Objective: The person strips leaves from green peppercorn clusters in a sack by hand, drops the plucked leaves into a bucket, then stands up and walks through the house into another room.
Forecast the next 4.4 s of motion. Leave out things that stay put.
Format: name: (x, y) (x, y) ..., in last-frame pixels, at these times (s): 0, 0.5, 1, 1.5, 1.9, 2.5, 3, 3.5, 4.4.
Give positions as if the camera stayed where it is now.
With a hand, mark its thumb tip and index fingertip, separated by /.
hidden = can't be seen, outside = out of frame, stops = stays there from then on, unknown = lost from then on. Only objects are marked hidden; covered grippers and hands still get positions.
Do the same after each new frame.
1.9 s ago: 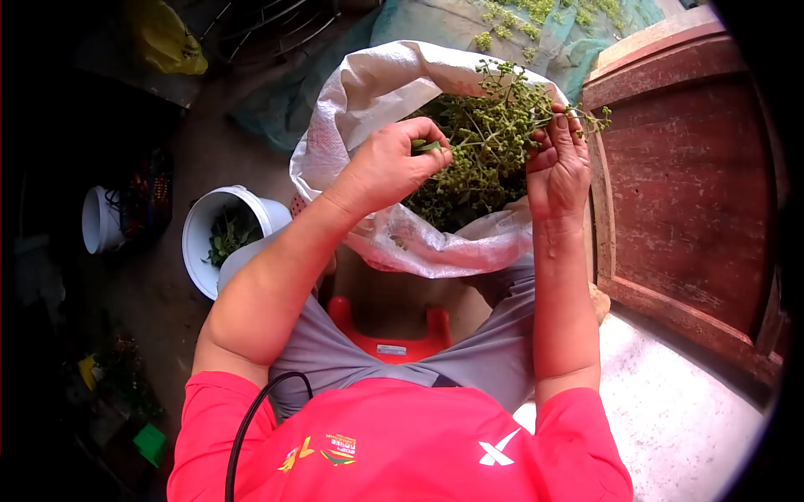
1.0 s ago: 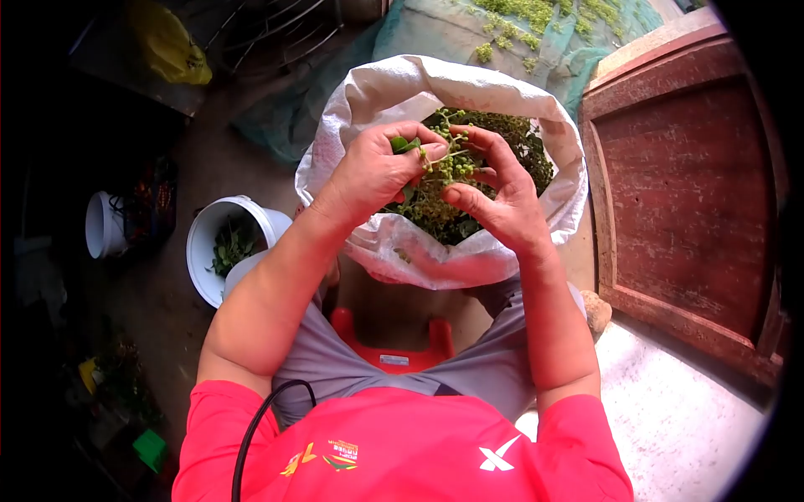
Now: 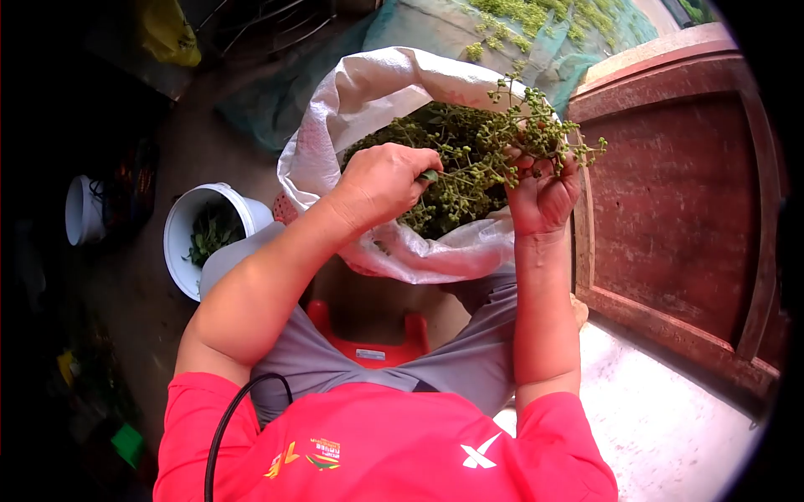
handful of green leaves: (427, 177) (398, 152) (398, 152) (401, 140) (402, 143) (395, 135) (399, 140) stops
large green peppercorn bunch: (528, 132) (540, 141) outside hidden hidden hidden hidden hidden hidden
branched green peppercorn sprig: hidden (437, 162) (433, 162) (427, 161) (417, 160) (422, 145) (438, 126) (439, 134) (440, 133)
left hand: (425, 184)/(438, 168) (397, 150)/(406, 141) (392, 153)/(394, 144) (399, 144)/(397, 135) (406, 142)/(405, 135) (416, 135)/(410, 134) (426, 132)/(424, 140) stops
right hand: (562, 150)/(551, 124) (572, 157)/(568, 137) unknown

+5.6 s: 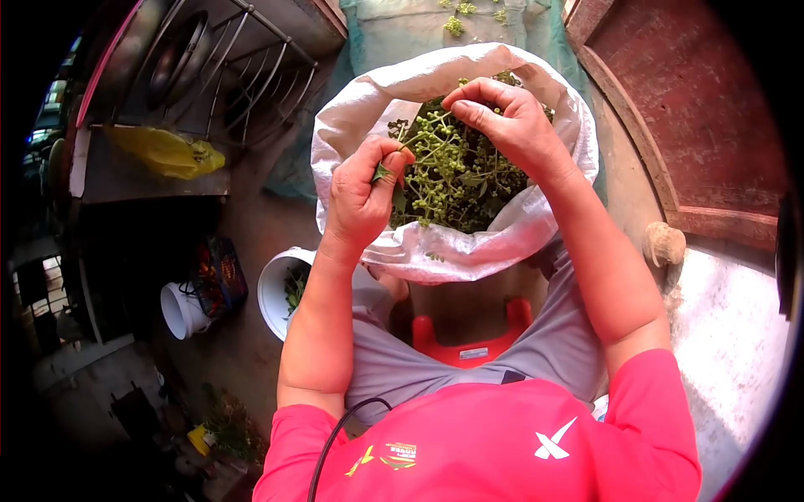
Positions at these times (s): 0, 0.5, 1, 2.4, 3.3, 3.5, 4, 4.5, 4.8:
handful of green leaves: (383, 176) (381, 170) (376, 180) (347, 164) (364, 172) (340, 165) (368, 167) (371, 168) (358, 160)
branched green peppercorn sprig: (437, 148) (427, 159) (424, 158) (425, 141) (417, 168) (461, 123) (429, 176) (429, 171) (432, 165)
left hand: (403, 154)/(409, 158) (401, 150)/(408, 154) (378, 142)/(391, 148) (336, 133)/(354, 136) (354, 134)/(372, 140) (325, 132)/(348, 134) (354, 129)/(371, 135) (357, 129)/(375, 132) (342, 125)/(363, 127)
right hand: (456, 108)/(451, 106) (445, 156)/(441, 146) (441, 140)/(443, 135) (469, 95)/(470, 105) (425, 145)/(425, 141) (468, 94)/(459, 96) (421, 167)/(419, 149) (428, 148)/(424, 135) (430, 142)/(429, 137)

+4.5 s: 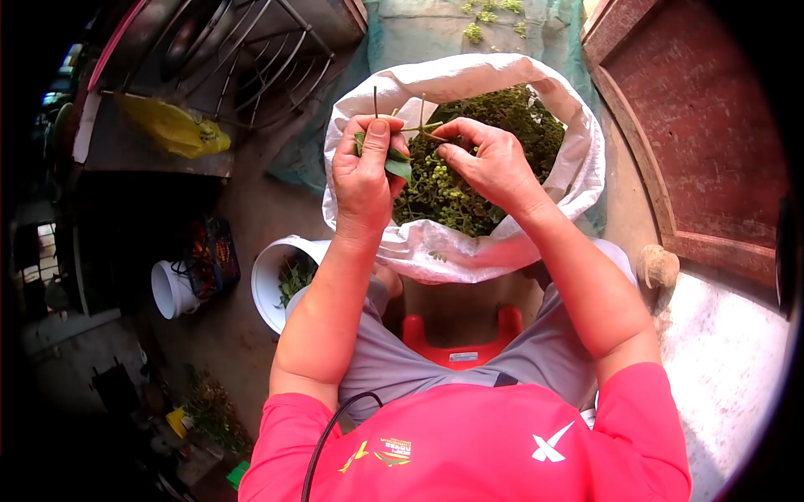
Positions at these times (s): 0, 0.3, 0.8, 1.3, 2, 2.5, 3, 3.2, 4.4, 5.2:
handful of green leaves: (389, 161) (377, 152) (317, 138) (298, 298) hidden hidden hidden hidden hidden hidden
branched green peppercorn sprig: (445, 171) (449, 165) (485, 131) (494, 129) (532, 124) (528, 127) (517, 124) (510, 121) (504, 157) hidden
left hand: (380, 121)/(397, 127) (366, 115)/(386, 120) (303, 111)/(322, 106) (302, 306)/(290, 291) (311, 236)/(311, 227) (477, 189)/(469, 176) (433, 185)/(434, 180) (449, 190)/(449, 182) (405, 145)/(399, 145) (409, 144)/(406, 145)
right hand: (446, 148)/(442, 136) (448, 142)/(447, 137) (491, 104)/(481, 104) (503, 101)/(490, 97) (543, 96)/(523, 90) (541, 99)/(522, 91) (526, 100)/(507, 95) (520, 100)/(502, 94) (504, 128)/(491, 127) outside

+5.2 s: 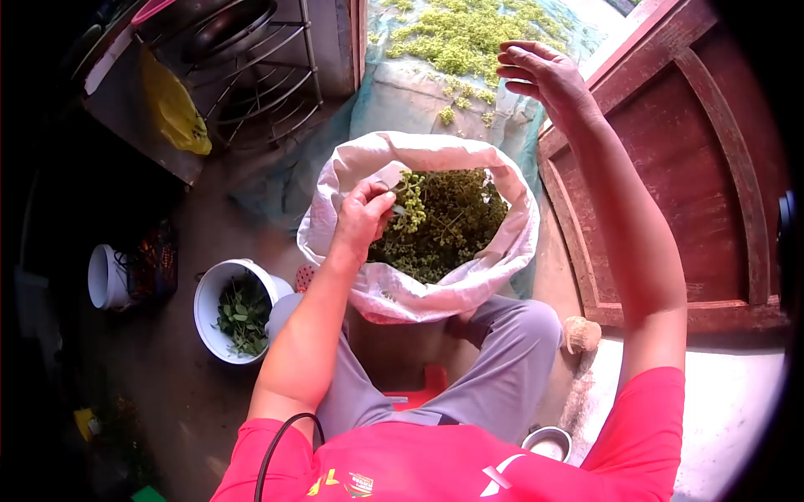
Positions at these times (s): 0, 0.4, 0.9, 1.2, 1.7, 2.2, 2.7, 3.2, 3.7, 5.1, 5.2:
leafy green peppercorn sprig: (407, 201) (413, 218) (421, 224) (429, 214) (419, 208) (419, 208) (459, 189) hidden hidden hidden hidden
small tuft of green leaves: hidden hidden (413, 200) (419, 196) (401, 188) (408, 196) (389, 187) (299, 200) (259, 301) hidden hidden
left hand: (392, 195)/(388, 195) (405, 205)/(402, 206) (415, 206)/(412, 208) (423, 203)/(417, 205) (407, 193)/(401, 194) (420, 202)/(417, 200) (390, 183)/(386, 185) (289, 195)/(305, 192) (252, 286)/(255, 280) (397, 214)/(393, 197) (414, 208)/(411, 199)
right hand: (509, 53)/(502, 50) (421, 212)/(428, 192) (431, 217)/(434, 213) (440, 192)/(434, 200) (440, 201)/(432, 195) (424, 219)/(427, 216) (466, 181)/(463, 182) (445, 203)/(446, 193) (445, 195)/(443, 190) (474, 193)/(474, 192) (464, 195)/(465, 195)

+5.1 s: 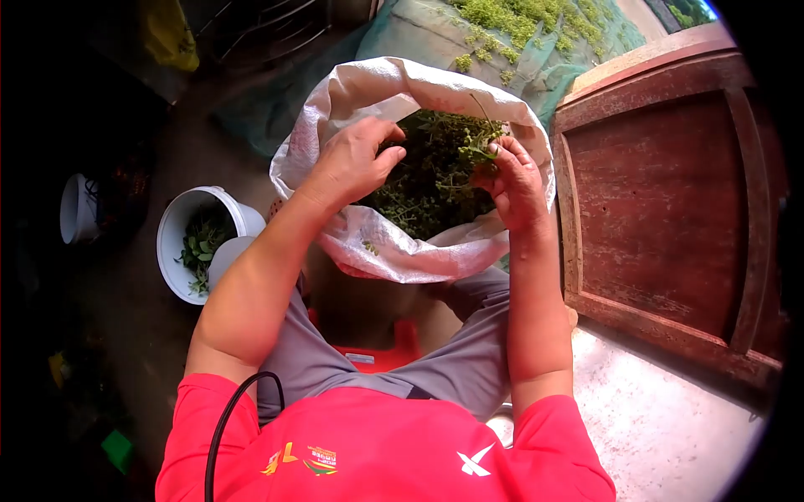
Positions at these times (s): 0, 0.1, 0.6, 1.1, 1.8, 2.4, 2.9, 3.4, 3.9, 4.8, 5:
small green peppercorn cluster: (479, 146) (469, 148) (450, 149) (464, 160) (418, 176) (421, 180) (417, 185) hidden hidden hidden hidden
dense green peppercorn cluster: hidden hidden hidden hidden hidden hidden hidden hidden hidden (463, 148) (446, 143)
left hand: (397, 153)/(396, 133) (420, 149)/(418, 139) (402, 122)/(406, 122) (409, 127)/(416, 131) (429, 135)/(427, 137) (426, 139)/(418, 144) (388, 107)/(391, 117) (361, 107)/(380, 102) (368, 121)/(398, 100) (416, 145)/(419, 146) (410, 137)/(412, 139)
right hand: (495, 147)/(494, 146) (482, 147)/(482, 148) (471, 141)/(465, 144) (492, 149)/(471, 141) (434, 158)/(424, 154) (418, 166)/(419, 170) (418, 176)/(420, 182) outside (453, 204)/(444, 163) (480, 138)/(478, 128) (485, 132)/(461, 128)

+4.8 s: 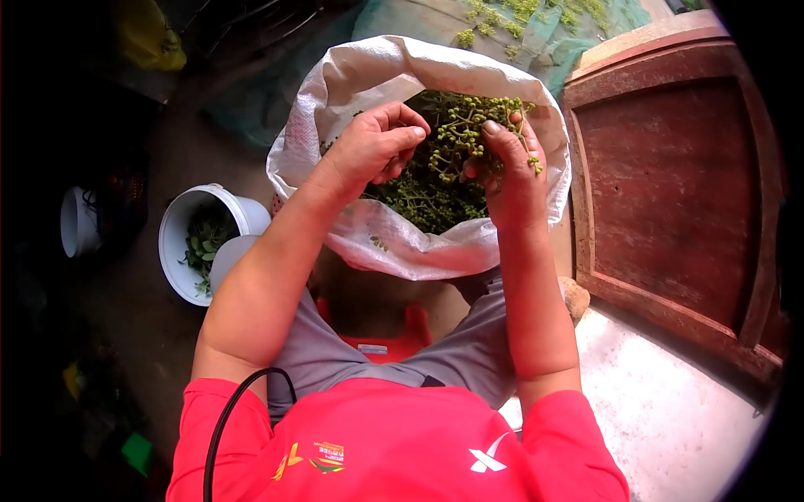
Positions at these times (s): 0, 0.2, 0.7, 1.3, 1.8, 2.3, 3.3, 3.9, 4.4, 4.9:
dense green peppercorn cluster: (475, 136) (456, 130) (456, 126) (441, 119) (462, 125) (433, 148) (454, 139) (433, 147) (432, 167) (441, 144)
left hand: (423, 133)/(426, 133) (416, 125)/(418, 126) (413, 117)/(411, 120) (407, 119)/(402, 119) (429, 127)/(419, 124) (427, 145)/(421, 140) (398, 124)/(412, 125) (416, 125)/(413, 129) (423, 135)/(418, 135) (424, 117)/(422, 120)
right hand: (494, 125)/(491, 113) (498, 117)/(472, 113) (498, 114)/(468, 105) (506, 112)/(494, 111) (494, 116)/(478, 114) (441, 153)/(438, 132) (490, 120)/(474, 123) (475, 123)/(469, 117) (436, 148)/(440, 135) (468, 117)/(452, 118)

